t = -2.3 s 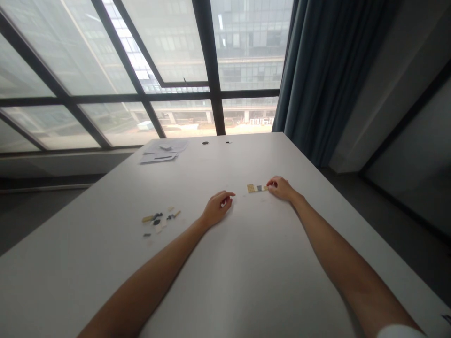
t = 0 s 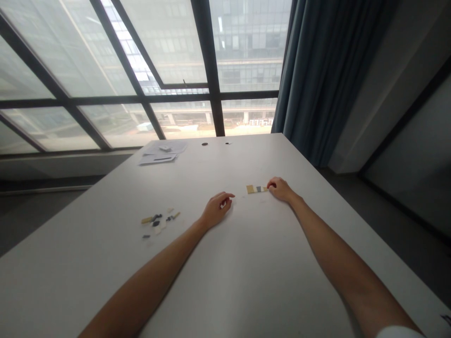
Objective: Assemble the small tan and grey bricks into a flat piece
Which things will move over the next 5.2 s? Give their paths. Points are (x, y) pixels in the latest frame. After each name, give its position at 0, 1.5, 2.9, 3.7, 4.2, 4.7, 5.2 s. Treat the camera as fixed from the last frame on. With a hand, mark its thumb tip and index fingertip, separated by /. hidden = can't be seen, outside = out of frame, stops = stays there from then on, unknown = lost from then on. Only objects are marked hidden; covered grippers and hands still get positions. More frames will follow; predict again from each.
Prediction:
narrow tan brick: (177, 215) (177, 215) (177, 215) (177, 215) (177, 216) (178, 217) (201, 205)
left hand: (229, 201)/(234, 198) (230, 203)/(234, 201) (231, 204)/(235, 203) (223, 197)/(226, 195) (184, 207)/(184, 206) (178, 217)/(178, 216) (200, 207)/(203, 207)
right hand: (271, 187)/(268, 189) (241, 207)/(239, 210) stops

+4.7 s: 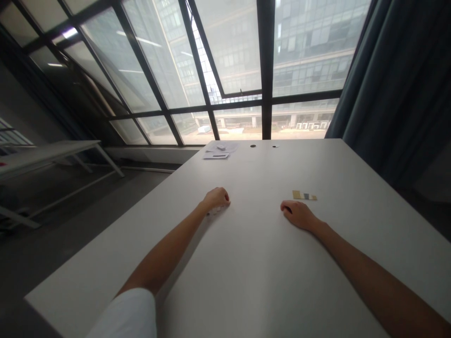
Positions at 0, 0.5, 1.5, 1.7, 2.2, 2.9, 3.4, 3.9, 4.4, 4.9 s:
narrow tan brick: (228, 203) (249, 197) (286, 196) (289, 191) (287, 193) (286, 196) stops
left hand: (228, 203)/(227, 203) (247, 199)/(249, 199) (284, 196)/(287, 193) (288, 194)/(285, 187) (287, 197)/(286, 191) (285, 200)/(285, 194) stops
right hand: (286, 209)/(283, 212) (284, 209)/(280, 211) (288, 196)/(287, 199) (292, 192)/(290, 194) (289, 196)/(287, 199) (289, 201)/(286, 195) stops

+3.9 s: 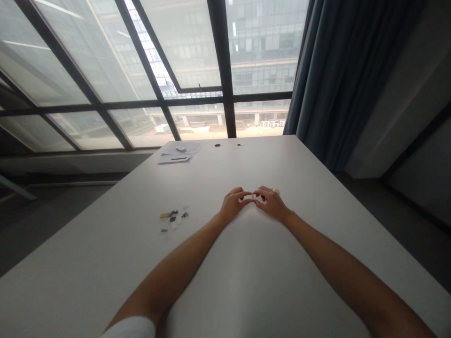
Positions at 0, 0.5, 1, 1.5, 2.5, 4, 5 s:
narrow tan brick: (254, 196) (254, 197) (254, 196) (253, 197) (253, 196) (257, 192) (283, 189)
right hand: (256, 201)/(254, 197) (257, 200)/(254, 197) (257, 201)/(254, 197) (257, 201)/(255, 198) (256, 201)/(255, 198) (258, 195)/(257, 192) (283, 191)/(282, 190)

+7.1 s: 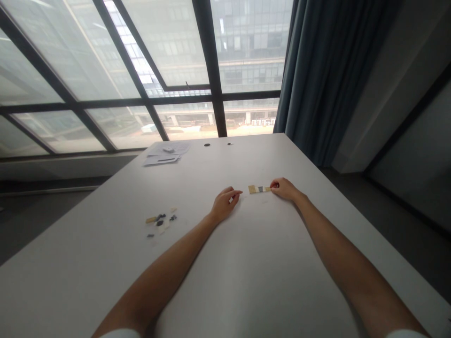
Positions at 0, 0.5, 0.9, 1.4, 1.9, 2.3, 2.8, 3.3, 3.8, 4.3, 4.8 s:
left hand: (238, 195)/(243, 193) (238, 195)/(243, 193) (238, 195)/(243, 193) (233, 192)/(237, 192) (234, 197)/(236, 199) stops
right hand: (273, 190)/(271, 190) (273, 190)/(270, 189) (275, 183)/(271, 183) (249, 187)/(250, 193) (240, 210)/(245, 216) stops

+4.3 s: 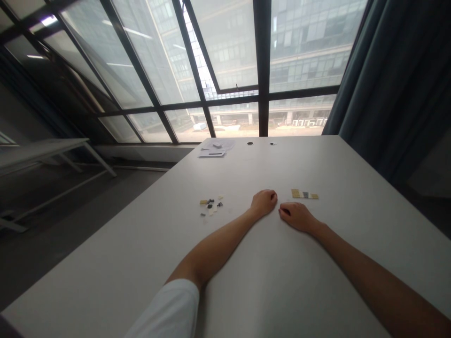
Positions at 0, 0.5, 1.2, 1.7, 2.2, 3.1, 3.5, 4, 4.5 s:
left hand: (275, 196)/(276, 198) (275, 196)/(276, 198) (275, 196)/(276, 198) (275, 196)/(276, 199) (275, 196)/(276, 199) (275, 196)/(276, 198) (275, 196)/(276, 198) (275, 196)/(276, 198) (264, 180)/(268, 182)

